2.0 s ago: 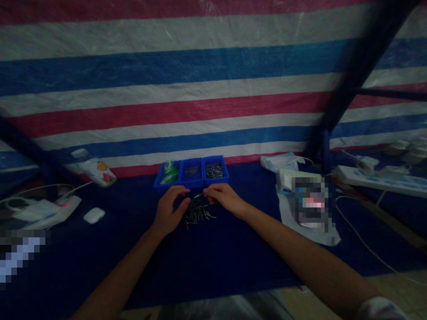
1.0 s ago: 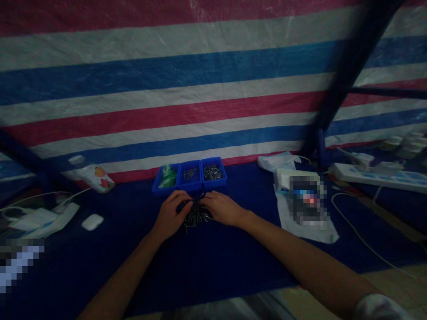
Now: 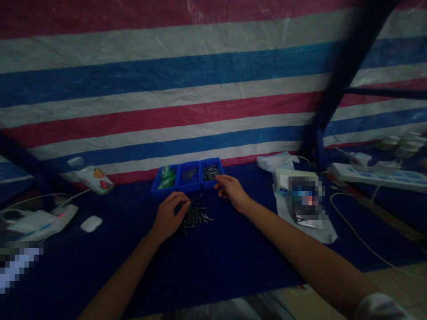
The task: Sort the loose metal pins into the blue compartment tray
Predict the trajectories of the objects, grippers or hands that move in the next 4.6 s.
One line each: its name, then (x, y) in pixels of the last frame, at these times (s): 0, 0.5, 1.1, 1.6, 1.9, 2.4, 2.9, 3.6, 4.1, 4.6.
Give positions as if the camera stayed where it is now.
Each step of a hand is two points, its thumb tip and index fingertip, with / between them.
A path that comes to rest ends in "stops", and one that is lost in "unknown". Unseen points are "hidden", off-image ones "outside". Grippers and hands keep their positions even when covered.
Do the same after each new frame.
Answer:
left hand: (189, 201)/(191, 202) (190, 202)/(193, 202) (193, 205)/(195, 204) (192, 204)/(195, 206) (195, 206)/(199, 207) (192, 204)/(194, 207) stops
right hand: (216, 176)/(213, 181) (205, 207)/(200, 207) (203, 205)/(201, 206) (199, 208)/(193, 203) (198, 210)/(190, 205) (204, 186)/(205, 193) (202, 198)/(204, 199) (203, 211)/(197, 210) (207, 207)/(197, 205) (201, 194)/(199, 191)

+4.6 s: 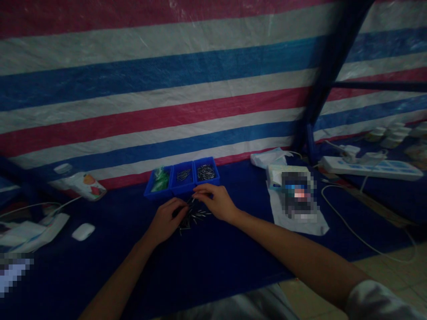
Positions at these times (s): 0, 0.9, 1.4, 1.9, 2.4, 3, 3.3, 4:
small metal pin: hidden hidden (191, 200) (208, 177) hidden hidden hidden hidden
right hand: (194, 195)/(192, 192) (191, 198)/(202, 208) (194, 198)/(194, 202) (210, 176)/(209, 182) (198, 211)/(199, 209) (199, 209)/(196, 209) (203, 210)/(193, 208) (197, 217)/(200, 213)

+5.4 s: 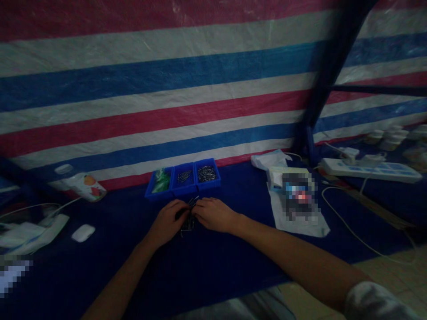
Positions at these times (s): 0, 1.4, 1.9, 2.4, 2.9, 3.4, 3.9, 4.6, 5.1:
small metal pin: hidden (194, 193) (200, 195) (201, 188) hidden hidden hidden hidden hidden
small metal pin: hidden hidden hidden hidden hidden hidden hidden (195, 191) (209, 176)
right hand: (198, 215)/(195, 215) (198, 190)/(198, 191) (203, 184)/(207, 196) (205, 182)/(205, 194) (200, 191)/(200, 196) (196, 207)/(190, 206) (196, 209)/(187, 208) (202, 187)/(200, 189) (211, 175)/(212, 183)

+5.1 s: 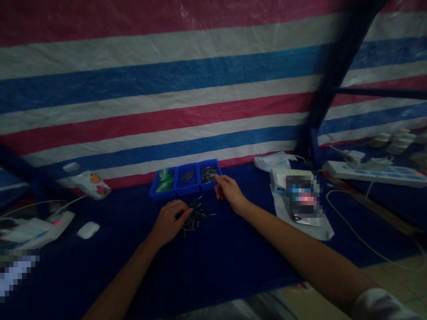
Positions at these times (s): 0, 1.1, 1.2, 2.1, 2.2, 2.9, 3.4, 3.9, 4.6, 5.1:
small metal pin: (213, 214) hidden hidden (201, 190) (200, 198) hidden hidden hidden hidden hidden
left hand: (191, 208)/(188, 215) (193, 211)/(194, 210) stops
right hand: (215, 175)/(215, 184) (216, 207)/(211, 203) (217, 206)/(211, 202) (205, 189)/(205, 188) (207, 185)/(207, 185) (202, 194)/(203, 193) (205, 212)/(198, 212) (209, 209)/(199, 207) (211, 190)/(206, 190) (206, 191)/(204, 192)

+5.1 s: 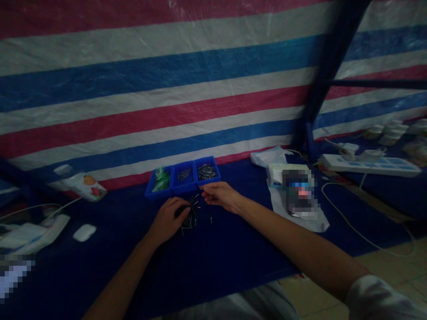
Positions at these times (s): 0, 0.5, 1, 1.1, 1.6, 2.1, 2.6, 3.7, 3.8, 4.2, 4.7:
small metal pin: (201, 188) (200, 192) (212, 172) (209, 185) hidden hidden hidden hidden hidden hidden hidden
small metal pin: hidden (221, 206) (221, 206) (221, 206) (221, 206) (210, 201) (200, 196) hidden hidden hidden hidden
right hand: (203, 189)/(201, 190) (202, 187)/(203, 188) (212, 171)/(213, 180) (211, 173)/(216, 184) (212, 194)/(208, 192) (219, 205)/(211, 206) (204, 191)/(207, 193) (205, 203)/(202, 204) (208, 202)/(204, 203) (207, 197)/(205, 199) (200, 192)/(203, 199)

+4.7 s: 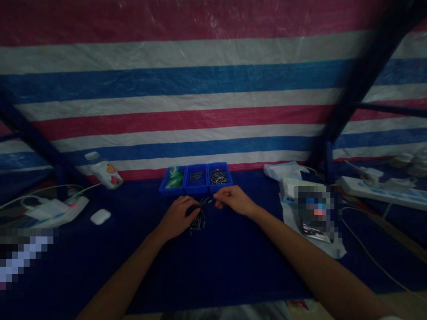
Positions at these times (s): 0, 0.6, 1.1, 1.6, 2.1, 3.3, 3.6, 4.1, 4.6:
right hand: (213, 195)/(215, 201) (212, 199)/(210, 198) (209, 213)/(204, 211) (211, 209)/(208, 208) (210, 207)/(204, 207) (216, 208)/(212, 207) (217, 207)/(214, 207) (219, 204)/(215, 203) (217, 206)/(205, 202)

